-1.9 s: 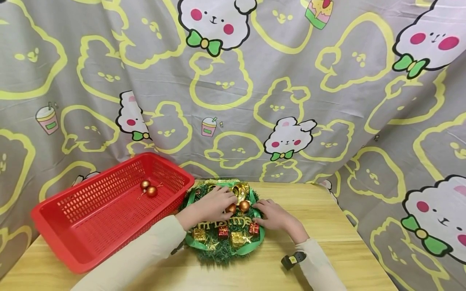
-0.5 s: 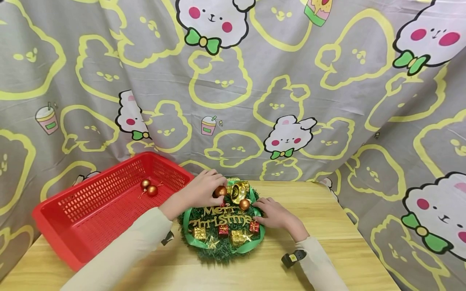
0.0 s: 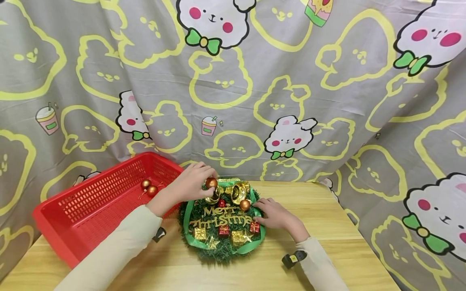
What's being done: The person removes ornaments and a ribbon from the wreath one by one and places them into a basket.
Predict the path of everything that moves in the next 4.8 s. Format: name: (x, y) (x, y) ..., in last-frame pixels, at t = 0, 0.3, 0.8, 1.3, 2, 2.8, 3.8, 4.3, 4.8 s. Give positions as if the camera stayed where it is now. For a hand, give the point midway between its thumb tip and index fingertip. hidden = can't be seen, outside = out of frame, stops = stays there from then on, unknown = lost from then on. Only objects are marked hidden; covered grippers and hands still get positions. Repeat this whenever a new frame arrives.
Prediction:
shiny copper-gold ball ornament: (211, 184) (204, 177) (189, 171) (176, 165) (156, 167) (144, 177) (145, 189) (146, 189) hidden
left hand: (213, 185) (205, 180) (190, 172) (175, 167) (156, 168) (145, 180) (144, 191) stops

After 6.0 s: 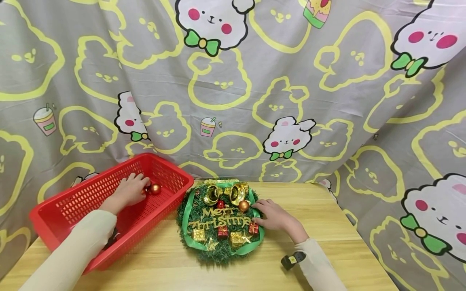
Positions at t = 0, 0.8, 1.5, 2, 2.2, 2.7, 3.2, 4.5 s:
left hand: (145, 192) (147, 180) (156, 162) (176, 160) (187, 162) (215, 172) (236, 184) (249, 204)

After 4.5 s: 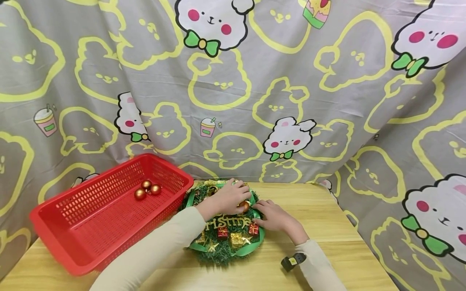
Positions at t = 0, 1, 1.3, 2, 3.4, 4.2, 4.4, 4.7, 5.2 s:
shiny copper-gold ball ornament: (244, 206) (245, 207) (245, 207) (245, 204) (243, 199) (241, 195) (240, 193) (238, 191) (232, 182)
left hand: (249, 204) (248, 209) (248, 209) (247, 206) (245, 202) (244, 197) (244, 195) (243, 193) (235, 184)

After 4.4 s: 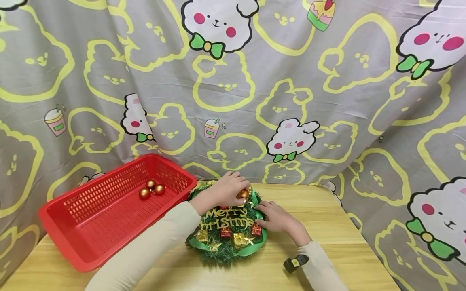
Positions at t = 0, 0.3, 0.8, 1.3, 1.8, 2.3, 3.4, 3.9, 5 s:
shiny copper-gold ball ornament: (243, 194) (242, 192) (235, 182) (228, 176) (221, 170) (211, 164) (178, 164) (166, 168) (150, 184)
left hand: (247, 196) (246, 193) (239, 185) (231, 178) (223, 172) (212, 167) (179, 165) (166, 168) (152, 187)

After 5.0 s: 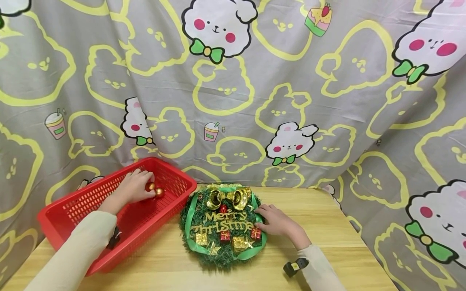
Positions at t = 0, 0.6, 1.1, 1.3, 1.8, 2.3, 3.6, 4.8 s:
shiny copper-gold ball ornament: (150, 187) (148, 190) (148, 193) (148, 192) (146, 197) stops
left hand: (151, 190) (149, 193) (148, 195) (148, 194) (149, 196) (149, 197) (155, 192) (177, 166)

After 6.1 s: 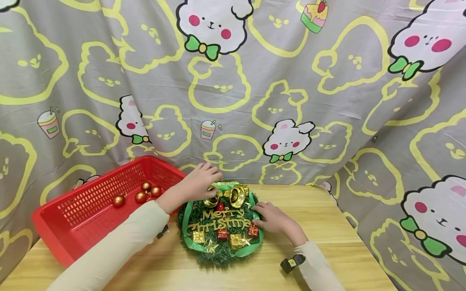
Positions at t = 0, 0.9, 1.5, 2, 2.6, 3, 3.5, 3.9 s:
left hand: (219, 187) (224, 206) stops

